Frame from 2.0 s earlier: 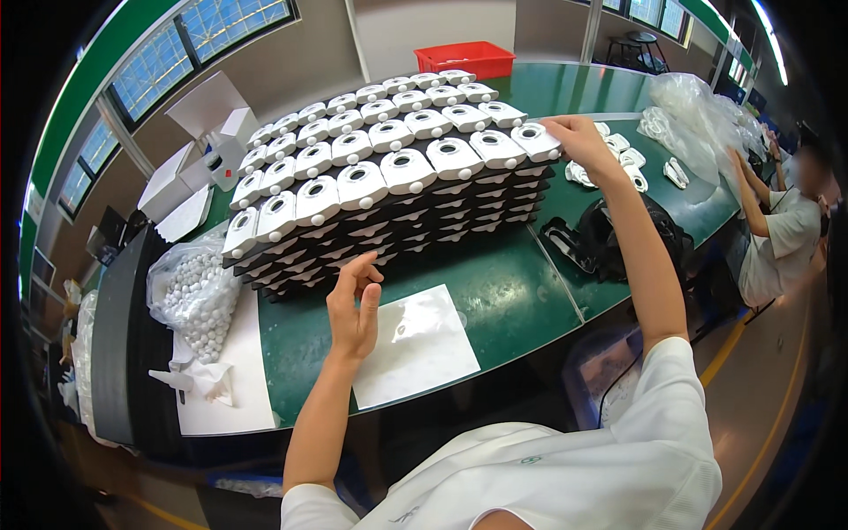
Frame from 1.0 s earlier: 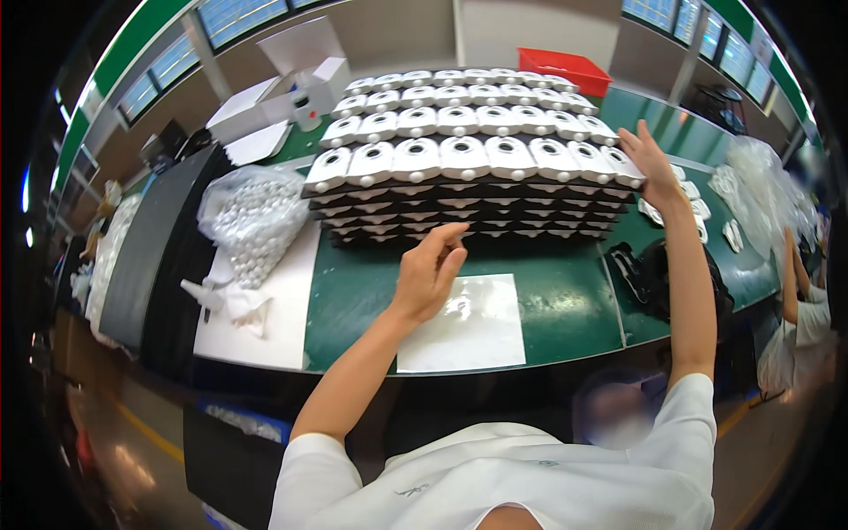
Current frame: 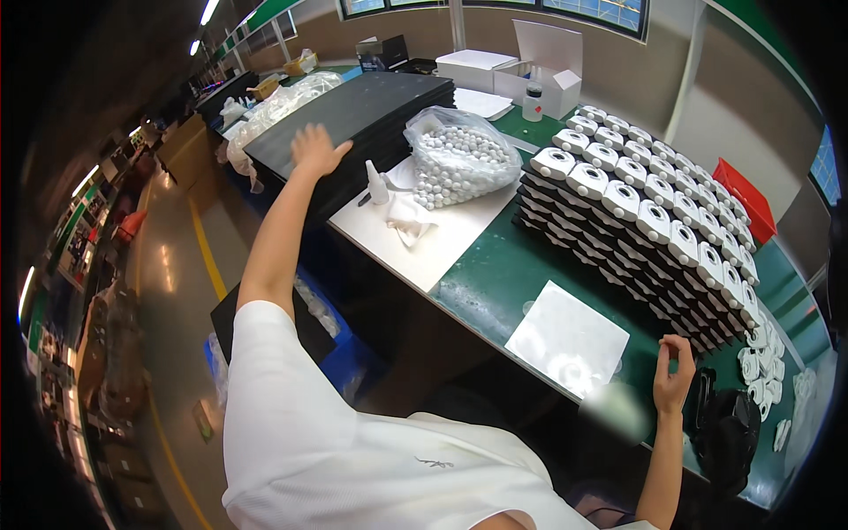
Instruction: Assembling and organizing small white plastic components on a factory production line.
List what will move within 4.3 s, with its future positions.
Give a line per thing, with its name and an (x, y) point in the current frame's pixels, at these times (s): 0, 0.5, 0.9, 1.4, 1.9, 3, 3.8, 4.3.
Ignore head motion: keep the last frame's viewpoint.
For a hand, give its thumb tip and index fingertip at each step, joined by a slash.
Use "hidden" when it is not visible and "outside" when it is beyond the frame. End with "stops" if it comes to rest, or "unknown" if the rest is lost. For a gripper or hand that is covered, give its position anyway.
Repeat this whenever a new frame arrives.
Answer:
black foam sheet: (347, 113) (343, 108) (338, 101) (529, 49) (674, 154) (672, 200) (676, 201) (683, 208)
left hand: (349, 138)/(323, 124) (330, 150)/(319, 144) (300, 111)/(302, 105) (410, 72)/(431, 52) (556, 136)/(591, 121) (503, 129)/(531, 130) (506, 133)/(532, 129) (487, 144)/(505, 130)
right hand: (667, 347)/(667, 342) (666, 347)/(665, 344) (665, 346)/(663, 345) (663, 348)/(662, 346) (660, 349)/(659, 345) (771, 325)/(774, 308) (770, 324)/(768, 302) (778, 329)/(784, 309)

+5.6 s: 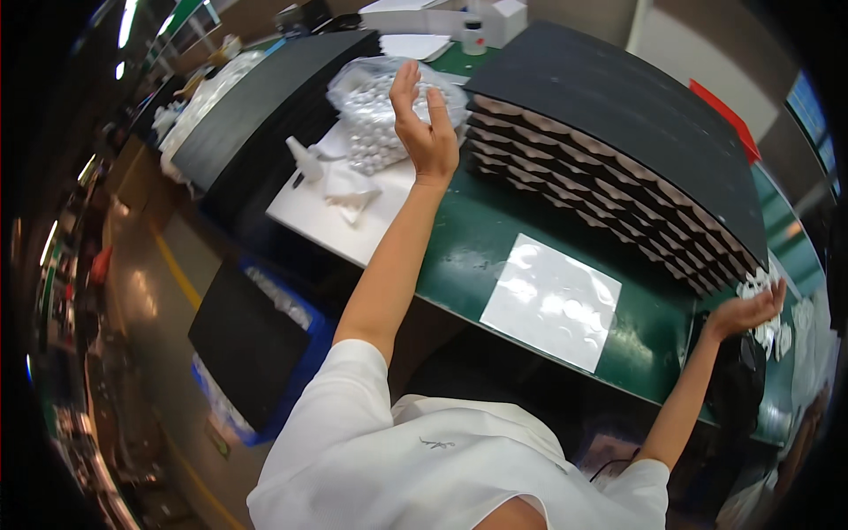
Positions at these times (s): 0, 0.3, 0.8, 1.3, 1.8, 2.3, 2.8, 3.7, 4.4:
glue bottle with blue label: (309, 166) (309, 166) (415, 117) (636, 246) (614, 273) (609, 278) (610, 277) (619, 256) (596, 248)
white glue bottle cap: (294, 146) (294, 146) (385, 91) (595, 174) (589, 193) (589, 191) (593, 196) (592, 210) (591, 196)
left hand: (431, 90)/(410, 66) (307, 121)/(272, 122) (388, 104)/(392, 91) (592, 173)/(597, 172) (593, 199)/(590, 186) (593, 198)/(591, 184) (595, 201)/(595, 190) (589, 205)/(593, 205) (592, 205)/(596, 200)
right hand: (772, 296)/(782, 280) (753, 302)/(768, 288) (634, 252)/(624, 234) (632, 256)/(633, 244) (599, 274)/(614, 270) (593, 278)/(613, 274) (598, 274)/(613, 276) (615, 260)/(628, 250) (630, 251)/(599, 249)

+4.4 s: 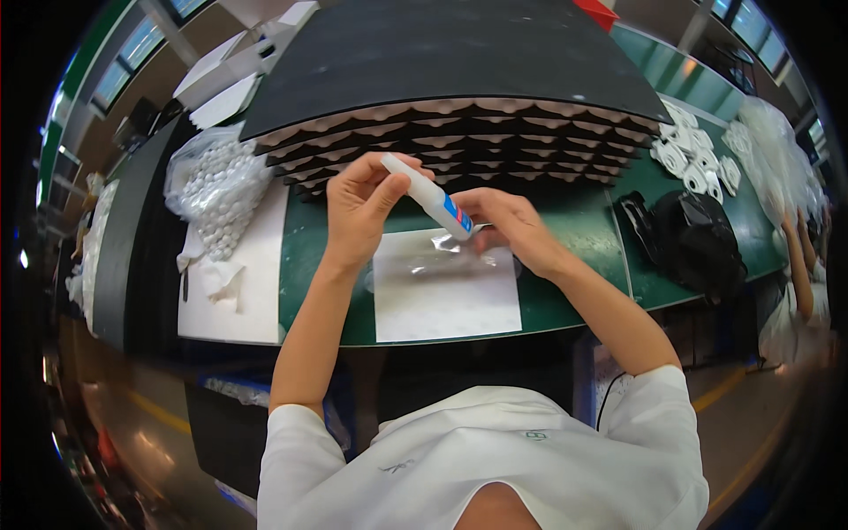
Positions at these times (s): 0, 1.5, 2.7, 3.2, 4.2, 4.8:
glue bottle with blue label: (445, 212) (183, 273) stops
white glue bottle cap: (400, 168) (161, 268) stops
white plastic housing with round hole: hidden hidden hidden (669, 151) (687, 180) (566, 215)
left hand: (408, 176)/(414, 166) (196, 167)/(197, 165) (231, 145)/(223, 136) (227, 148)/(220, 136) (245, 187)/(218, 159) (246, 157)/(239, 142)
right hand: (488, 192)/(458, 206) (510, 183)/(482, 202) (710, 199)/(731, 168) (667, 161)/(668, 135) (695, 173)/(702, 186) (577, 206)/(577, 185)

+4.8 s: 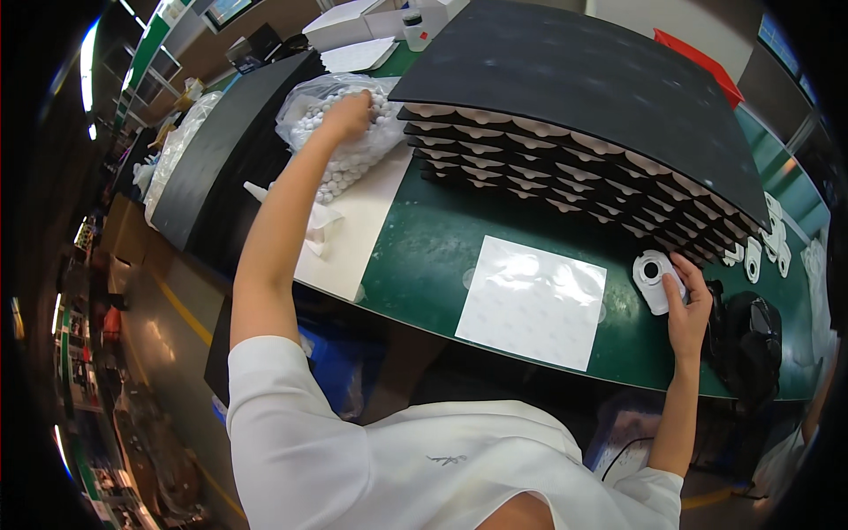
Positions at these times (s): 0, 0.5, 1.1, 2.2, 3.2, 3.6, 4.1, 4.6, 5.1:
white plastic housing with round hole: (656, 280) (676, 272) (640, 264) (554, 280) (629, 251) (623, 250) (542, 41) (456, 38) (461, 37)
handful of small white balls: hidden (309, 103) (520, 222) (541, 214) (557, 235) (560, 248) (547, 230) (547, 225) (542, 234)
left hand: (371, 114)/(367, 97) (301, 86)/(313, 88) (534, 191)/(548, 197) (562, 199)/(571, 189) (586, 246)/(574, 246) (581, 270)/(570, 266) (552, 174)/(566, 221) (549, 194)/(572, 206) (566, 201)/(574, 207)
right hand: (668, 276)/(674, 255) (689, 275)/(692, 262) (647, 280)/(647, 267) (571, 285)/(573, 273) (628, 254)/(622, 241) (618, 257)/(613, 245) (582, 69)/(587, 46) (469, 28)/(479, 31) (682, 66)/(686, 48)

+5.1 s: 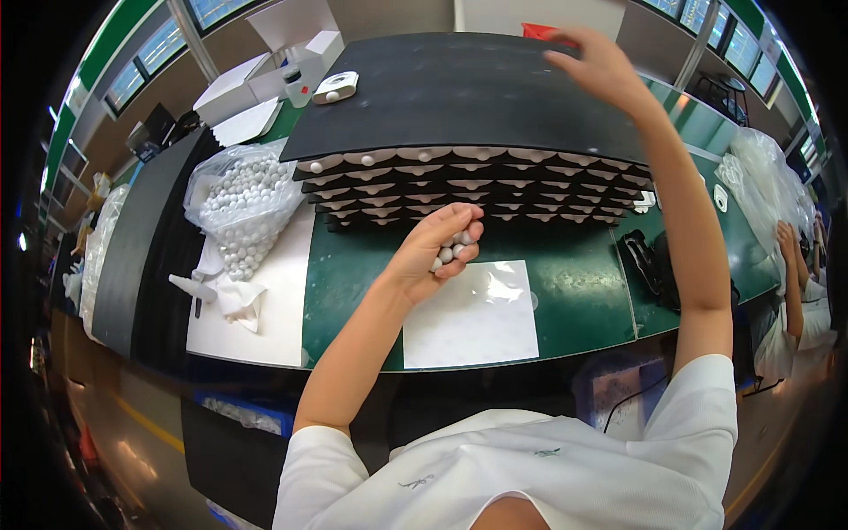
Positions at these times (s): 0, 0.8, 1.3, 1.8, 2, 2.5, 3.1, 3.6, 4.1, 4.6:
black foam sheet: (464, 95) (474, 91) (478, 90) (479, 91) (484, 91) (506, 50) outside (536, 45) (486, 71) (485, 101)
white plastic housing with round hole: (337, 87) (337, 87) (343, 84) (347, 82) (348, 81) (259, 15) (204, 53) (193, 81) (198, 86) (291, 66)
left hand: (465, 212)/(475, 215) (283, 95)/(275, 86) (348, 88)/(315, 106) (350, 100)/(324, 99) (344, 97)/(324, 94) (256, 14)/(237, 36) (189, 59)/(195, 83) (178, 87)/(188, 107) (186, 91)/(194, 114) (280, 73)/(265, 83)
right hand: (548, 52)/(550, 34) (629, 115)/(632, 122) (631, 109)/(631, 118) (632, 110)/(632, 119) (635, 106)/(634, 119) (658, 67)/(646, 74) (698, 38)/(700, 38) (682, 69)/(676, 51) (629, 78)/(624, 58) (647, 92)/(647, 80)

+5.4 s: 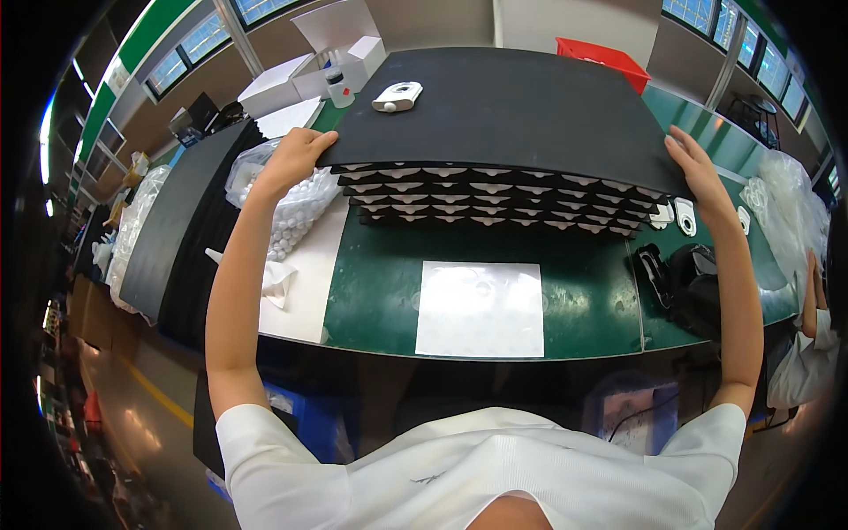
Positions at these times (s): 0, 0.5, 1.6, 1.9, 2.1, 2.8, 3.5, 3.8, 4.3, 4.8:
black foam sheet: (504, 113) (514, 111) (516, 104) (516, 104) (516, 104) (518, 103) (524, 104) (523, 105) (516, 110) (499, 111)
left hand: (333, 133)/(322, 159) (336, 125)/(323, 154) (428, 163)/(432, 172) (502, 183)/(493, 195) (503, 179)/(494, 193) (320, 146)/(326, 171) (333, 153)/(341, 157) (384, 160)/(390, 177) (437, 207)/(441, 227) (507, 217)/(507, 239)
right hand: (669, 137)/(669, 132) (653, 123)/(656, 125) (663, 154)/(649, 146) (608, 205)/(609, 204) (607, 195)/(615, 204) (684, 150)/(665, 149) (665, 177)/(674, 145) (659, 185)/(666, 143) (656, 184)/(672, 150) (680, 198)/(677, 183)

